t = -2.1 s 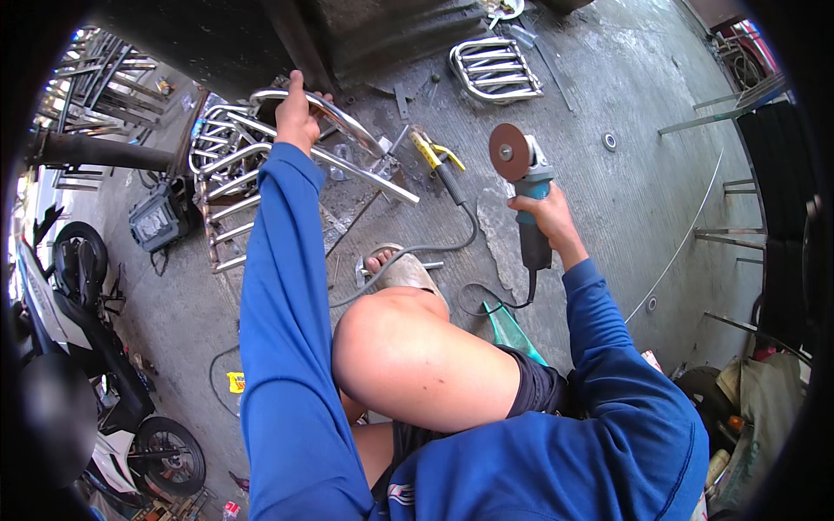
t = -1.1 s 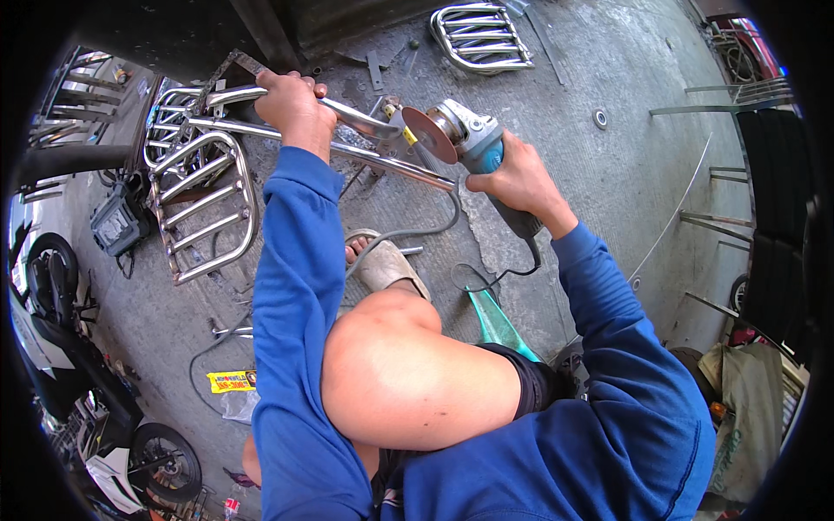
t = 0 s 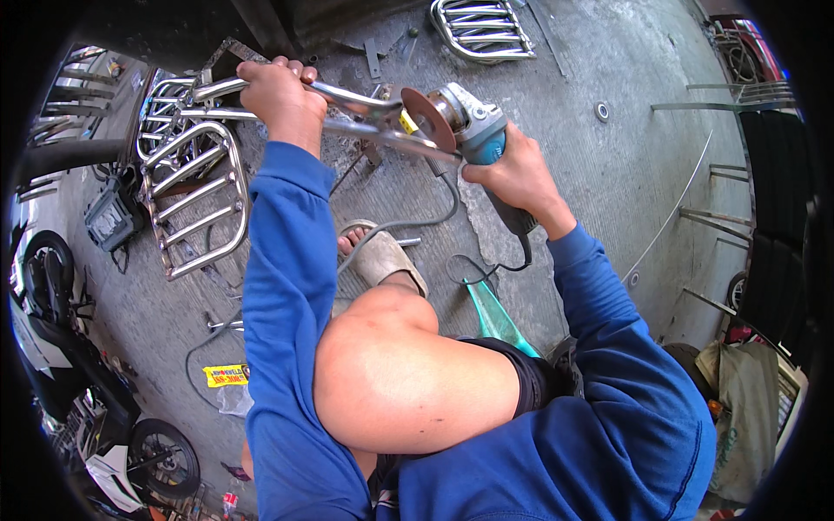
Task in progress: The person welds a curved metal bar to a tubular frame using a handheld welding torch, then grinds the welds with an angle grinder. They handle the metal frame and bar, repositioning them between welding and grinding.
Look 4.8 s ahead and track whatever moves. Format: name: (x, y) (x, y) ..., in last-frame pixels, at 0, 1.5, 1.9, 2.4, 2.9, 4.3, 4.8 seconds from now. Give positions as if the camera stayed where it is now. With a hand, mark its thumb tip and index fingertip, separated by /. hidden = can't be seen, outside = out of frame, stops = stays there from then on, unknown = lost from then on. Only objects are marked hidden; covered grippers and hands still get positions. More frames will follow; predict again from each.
angle grinder: (481, 138) (482, 118) (479, 111) (479, 109) (480, 108) (476, 99) (476, 107)
bent chrome tube frame: (326, 108) (330, 97) (329, 94) (328, 92) (327, 88) (322, 87) (318, 90)
left hand: (246, 68)/(273, 66) (251, 56)/(280, 55) (255, 56)/(282, 53) (256, 54)/(281, 54) (256, 52)/(283, 52) (260, 51)/(284, 50) (248, 61)/(273, 58)
right hand: (468, 170)/(489, 134) (467, 147)/(489, 114) (465, 143)/(484, 108) (465, 139)/(480, 103) (465, 140)/(481, 102) (464, 130)/(476, 93) (469, 138)/(480, 97)

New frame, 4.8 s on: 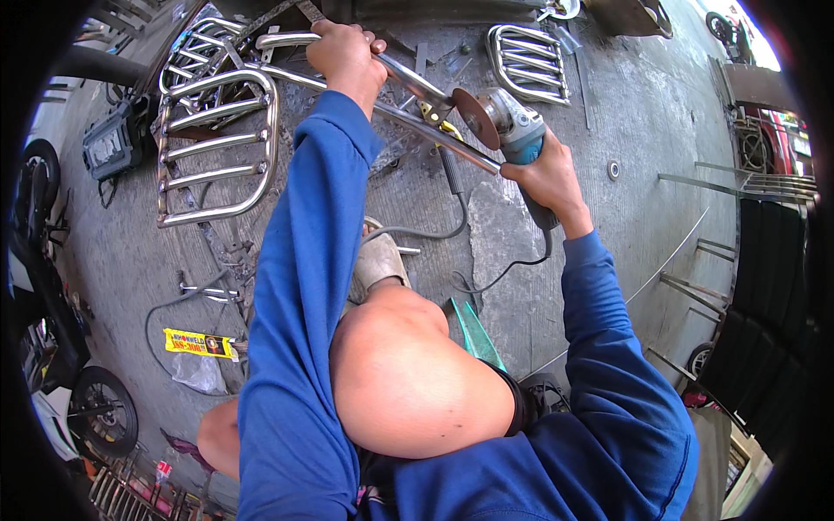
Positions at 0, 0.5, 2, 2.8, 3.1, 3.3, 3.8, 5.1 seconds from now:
angle grinder: (520, 139) (519, 127) (518, 125) (515, 122) (514, 121) (515, 123) (516, 120) (539, 173)
bent chrome tube frame: (377, 76) (378, 74) (381, 68) (380, 66) (379, 67) (378, 67) (380, 68) (397, 93)
left hand: (318, 22)/(345, 28) (322, 21)/(346, 26) (328, 17)/(352, 24) (328, 16)/(351, 23) (326, 16)/(350, 23) (324, 16)/(348, 23) (328, 17)/(349, 25) (371, 12)/(388, 31)
right hand: (506, 166)/(524, 131) (504, 153)/(521, 117) (502, 151)/(518, 119) (501, 149)/(517, 118) (501, 150)/(517, 116) (501, 150)/(516, 117) (499, 147)/(517, 113) (527, 198)/(540, 160)

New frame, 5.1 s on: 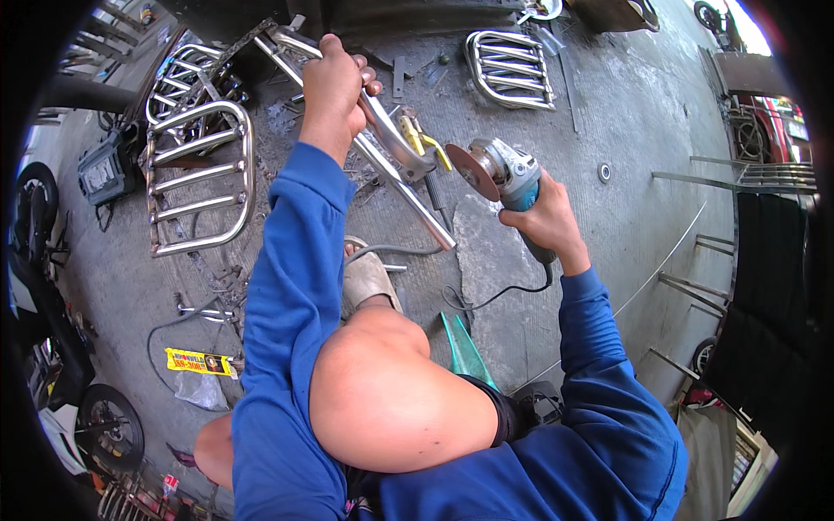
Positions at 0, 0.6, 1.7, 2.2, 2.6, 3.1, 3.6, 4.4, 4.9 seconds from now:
angle grinder: (517, 186) (507, 199) (524, 205) (529, 206) (536, 207) (556, 213) (520, 202) (489, 189) (482, 192)
bent chrome tube frame: (364, 117) (382, 117) (382, 117) (358, 97) (371, 101) (379, 109) (343, 110) (347, 117) (346, 124)
left hand: (331, 36)/(350, 54) (377, 19)/(378, 50) (363, 50)/(379, 62) (346, 58)/(353, 71) (284, 58)/(344, 62) (284, 42)/(372, 42) (310, 49)/(313, 67) (299, 59)/(285, 75) (302, 61)/(291, 75)
right hand: (505, 213)/(518, 172) (498, 224)/(510, 185) (508, 232)/(520, 200) (512, 233)/(525, 204) (518, 231)/(530, 205) (535, 239)/(546, 216) (504, 228)/(513, 191) (480, 217)/(488, 176) (472, 220)/(479, 175)

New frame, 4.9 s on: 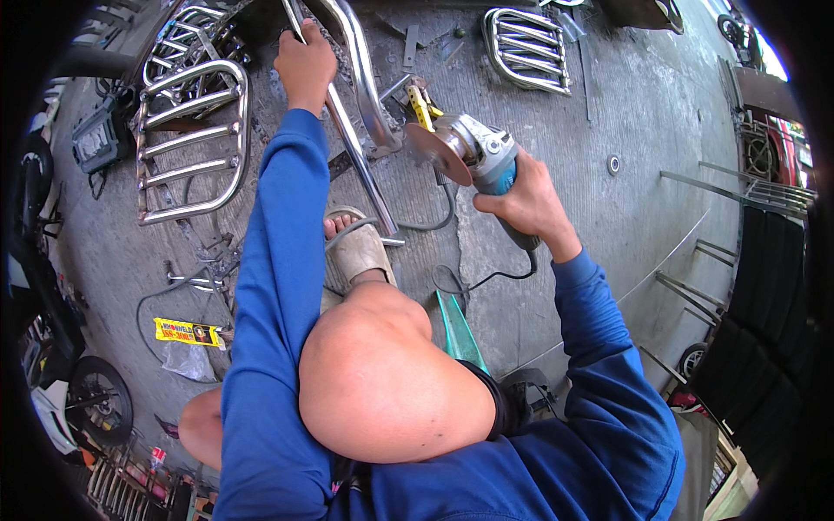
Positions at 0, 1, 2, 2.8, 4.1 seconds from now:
angle grinder: (493, 171) (487, 178) (479, 161) (480, 163) (468, 164)
left hand: (310, 21)/(297, 36) (314, 23)/(312, 39) (316, 21)/(313, 38) (315, 20)/(322, 43) (316, 24)/(327, 45)
right hand: (481, 199)/(491, 152) (471, 206)/(490, 161) (466, 191)/(480, 146) (462, 193)/(479, 148) (452, 193)/(469, 150)

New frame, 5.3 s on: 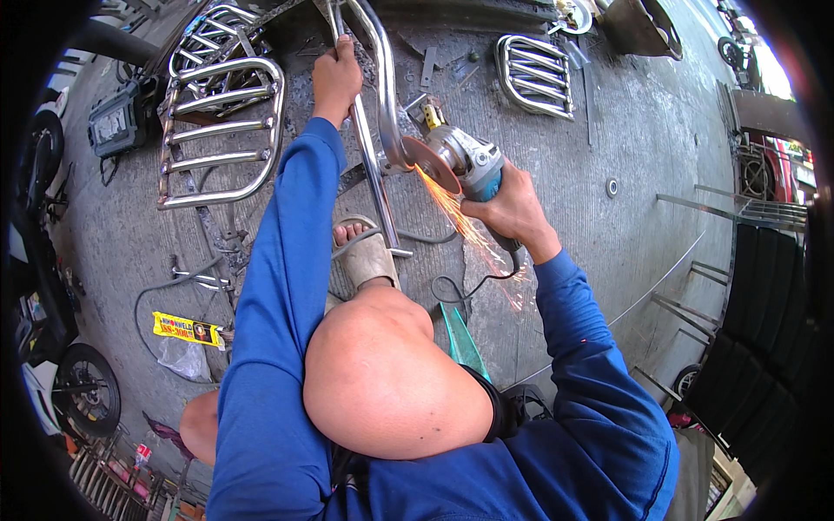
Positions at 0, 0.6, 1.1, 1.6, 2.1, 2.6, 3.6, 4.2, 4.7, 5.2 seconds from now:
angle grinder: (480, 177) (491, 187) (489, 178) (493, 168) (491, 162) (488, 158) (496, 204) (479, 195) (471, 208) (463, 212)
bent chrome tube frame: (374, 99) (353, 108) (366, 111) (376, 110) (379, 110) (381, 106) (353, 131) (367, 136) (380, 128) (387, 123)
right hand: (464, 203)/(478, 162) (477, 214)/(492, 174) (481, 206)/(491, 160) (486, 197)/(491, 152) (485, 190)/(487, 149) (477, 183)/(480, 144) (484, 227)/(493, 191) (463, 217)/(476, 181) (453, 228)/(478, 197) (442, 231)/(472, 207)

